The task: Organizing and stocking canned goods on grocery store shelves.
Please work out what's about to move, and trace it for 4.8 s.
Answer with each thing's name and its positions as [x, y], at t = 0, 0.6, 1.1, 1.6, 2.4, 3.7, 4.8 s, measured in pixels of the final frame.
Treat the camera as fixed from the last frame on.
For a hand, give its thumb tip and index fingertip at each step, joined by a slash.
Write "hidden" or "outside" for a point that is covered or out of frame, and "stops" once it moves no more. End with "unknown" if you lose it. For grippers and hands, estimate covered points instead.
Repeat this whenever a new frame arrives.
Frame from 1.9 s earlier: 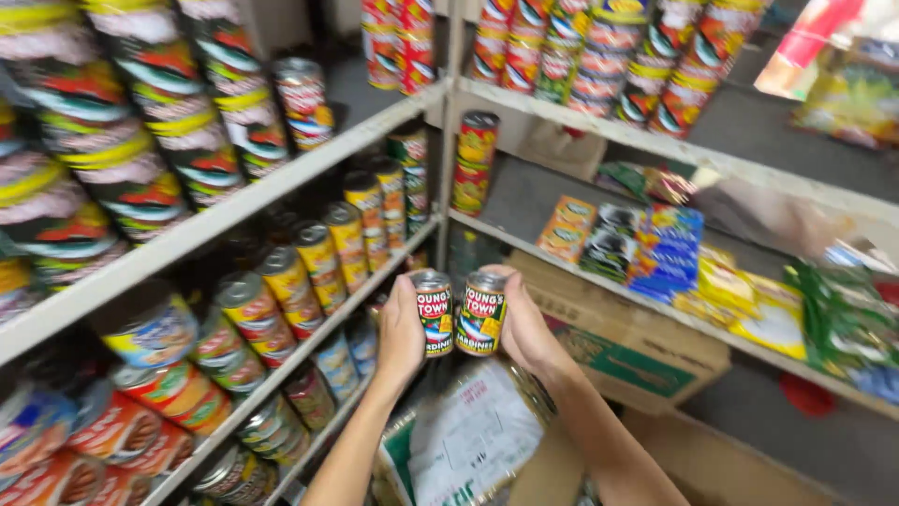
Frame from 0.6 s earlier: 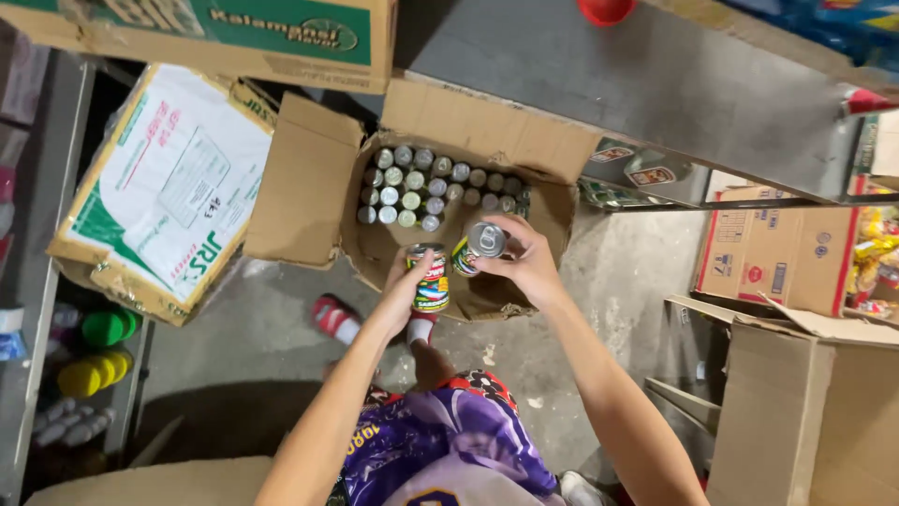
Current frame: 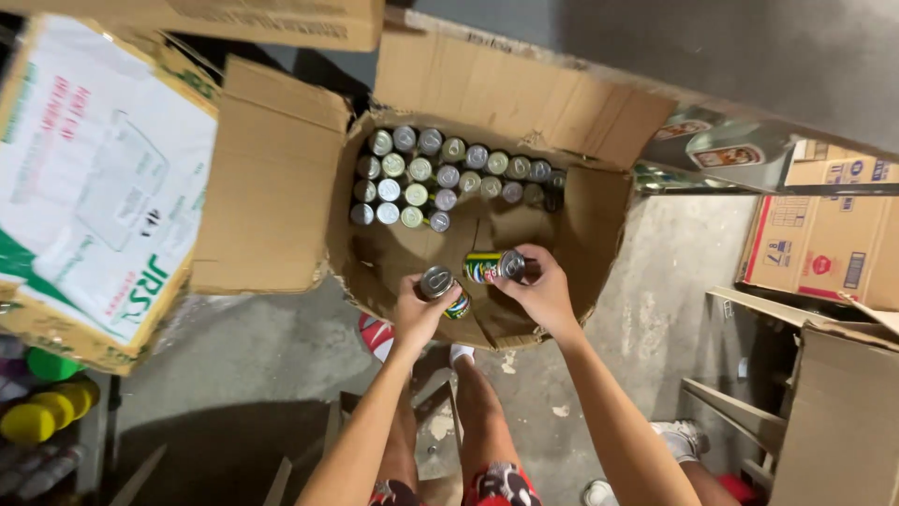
green Young's Town sardine can: [444, 291] [451, 257] [457, 241] [460, 231] [461, 222] hidden hidden
green Young's Town sardine can: [494, 267] [476, 209] [465, 202] [466, 202] [466, 202] hidden hidden
left hand: [456, 287]/[432, 277] [464, 263]/[439, 251] [470, 250]/[447, 235] [469, 237]/[446, 228] [472, 239]/[447, 225] outside unknown
right hand: [495, 281]/[509, 255] [468, 215]/[481, 197] [456, 209]/[475, 196] [468, 221]/[471, 222] [461, 227]/[466, 234] unknown

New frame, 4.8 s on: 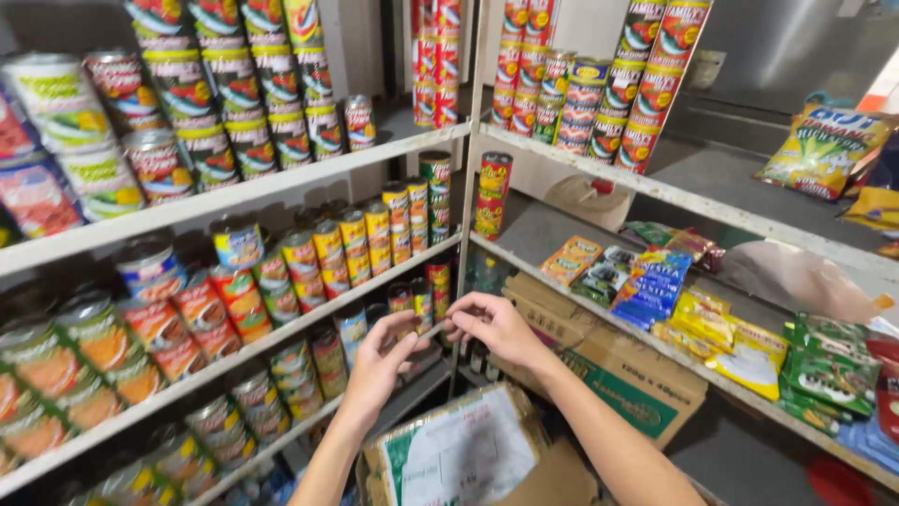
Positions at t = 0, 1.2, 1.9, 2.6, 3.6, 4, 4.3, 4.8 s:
green Young's Town sardine can with gold lid: [558, 73] [558, 73] [546, 75] [523, 91] [472, 164] [478, 176] [509, 225] [550, 342]
green Young's Town sardine can: [548, 118] [548, 118] [548, 118] hidden [528, 122] [530, 157] [562, 252] [594, 361]
left hand: [413, 340]/[414, 320] [516, 146]/[496, 116] [536, 123]/[520, 94] [520, 80]/[511, 62] [444, 131]/[467, 143] [454, 144]/[480, 152] [487, 188]/[513, 206] [539, 301]/[561, 324]
right hand: [457, 317]/[451, 315] [514, 122]/[523, 116] [546, 67]/[545, 44] [517, 69]/[518, 55] [513, 123]/[514, 106] [520, 155]/[534, 142] [565, 227]/[577, 222] [628, 336]/[618, 327]

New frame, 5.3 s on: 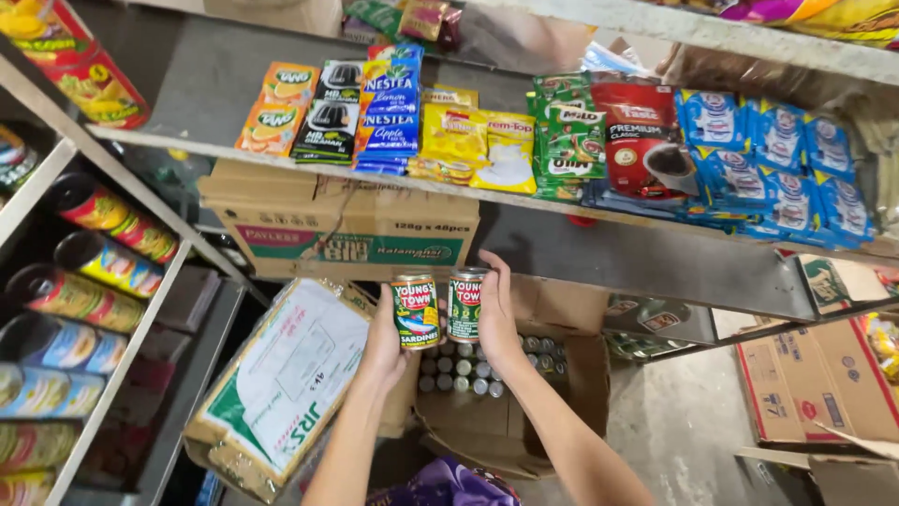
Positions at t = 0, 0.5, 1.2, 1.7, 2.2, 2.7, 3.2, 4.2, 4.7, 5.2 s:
green Young's Town sardine can with gold lid: [416, 312] [423, 385] [555, 430] [549, 407] [516, 408] [510, 409] [510, 401] [510, 387] [510, 379] hidden
green Young's Town sardine can: [466, 305] [473, 361] [584, 422] [567, 397] [524, 381] [514, 369] [513, 373] [513, 373] [513, 373] hidden
left hand: [382, 285]/[427, 289] [385, 363]/[431, 357] [560, 425]/[545, 411] [559, 425]/[545, 401] [526, 421]/[518, 401] [517, 418]/[512, 408] [519, 409]/[512, 395] [517, 398]/[510, 389] [513, 390]/[507, 383] [469, 371]/[465, 356]
right hand: [494, 271]/[480, 255] [488, 325]/[469, 319] [575, 433]/[583, 396] [566, 410]/[561, 386] [522, 391]/[523, 371] [506, 375]/[519, 364] [518, 388]/[518, 388] [516, 388]/[517, 387] [532, 383]/[529, 384] [492, 347]/[479, 355]

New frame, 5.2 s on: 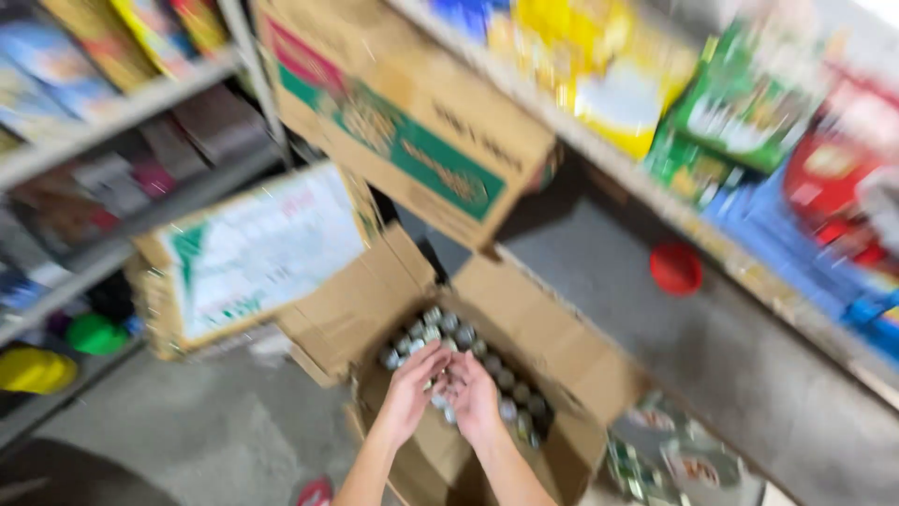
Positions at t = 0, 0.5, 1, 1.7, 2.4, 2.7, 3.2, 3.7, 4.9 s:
left hand: [426, 357]/[435, 341] [164, 329]/[209, 275] outside unknown
right hand: [472, 352]/[452, 352] [289, 282]/[263, 280] outside outside unknown

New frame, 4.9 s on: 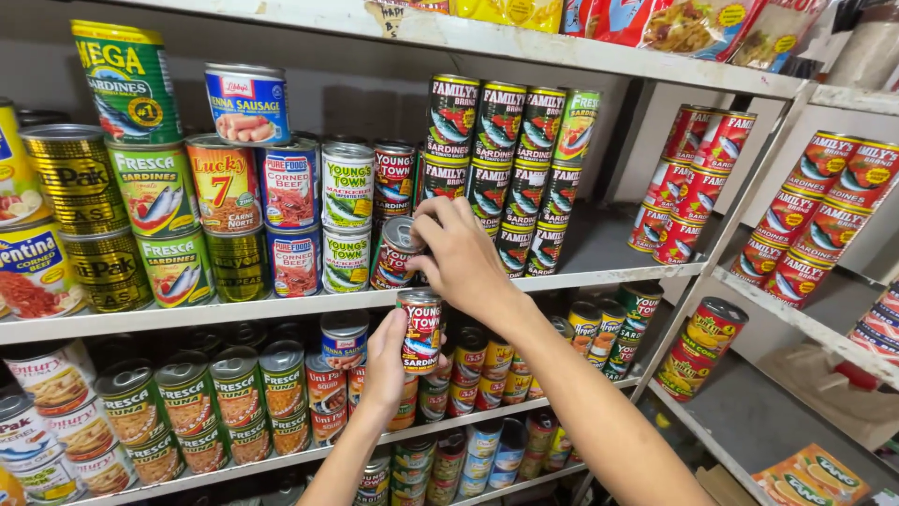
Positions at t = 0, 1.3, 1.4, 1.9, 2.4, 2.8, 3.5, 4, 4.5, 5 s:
red Young's Town sardine can: [420, 332] outside outside outside outside outside outside outside outside outside
red Young's Town sardine can: [398, 253] outside outside outside outside outside outside outside outside outside
left hand: [397, 310]/[427, 316] outside outside outside outside outside outside outside outside outside
right hand: [410, 264]/[421, 241] outside outside outside outside outside outside outside outside outside

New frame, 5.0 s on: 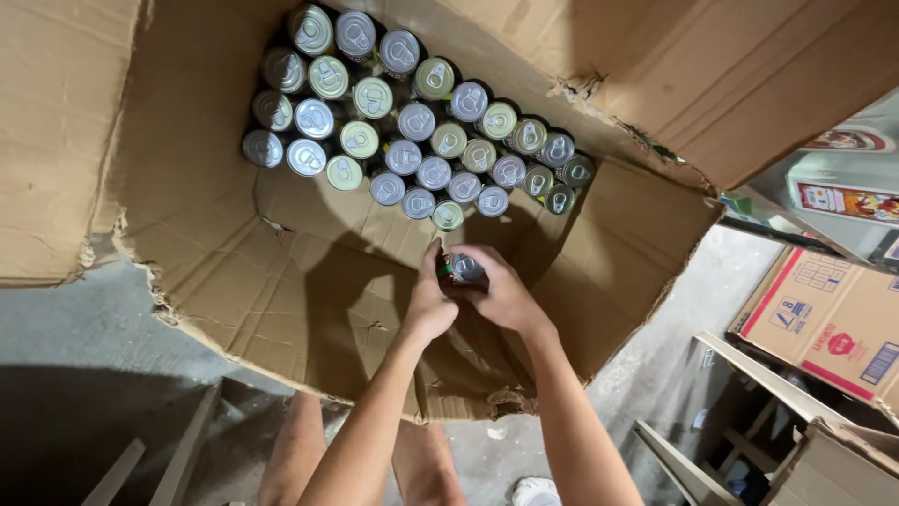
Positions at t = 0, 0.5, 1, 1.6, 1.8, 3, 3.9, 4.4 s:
red Young's Town sardine can: [462, 268] [480, 236] [475, 223] [475, 231] [475, 231] hidden hidden hidden
left hand: [451, 298]/[439, 238] [452, 312]/[451, 255] [451, 310]/[443, 252] [448, 310]/[435, 252] [403, 321]/[383, 244] unknown
right hand: [460, 298]/[452, 249] [473, 246]/[490, 221] [468, 227]/[493, 219] [490, 246]/[469, 259] [485, 250]/[432, 251] unknown

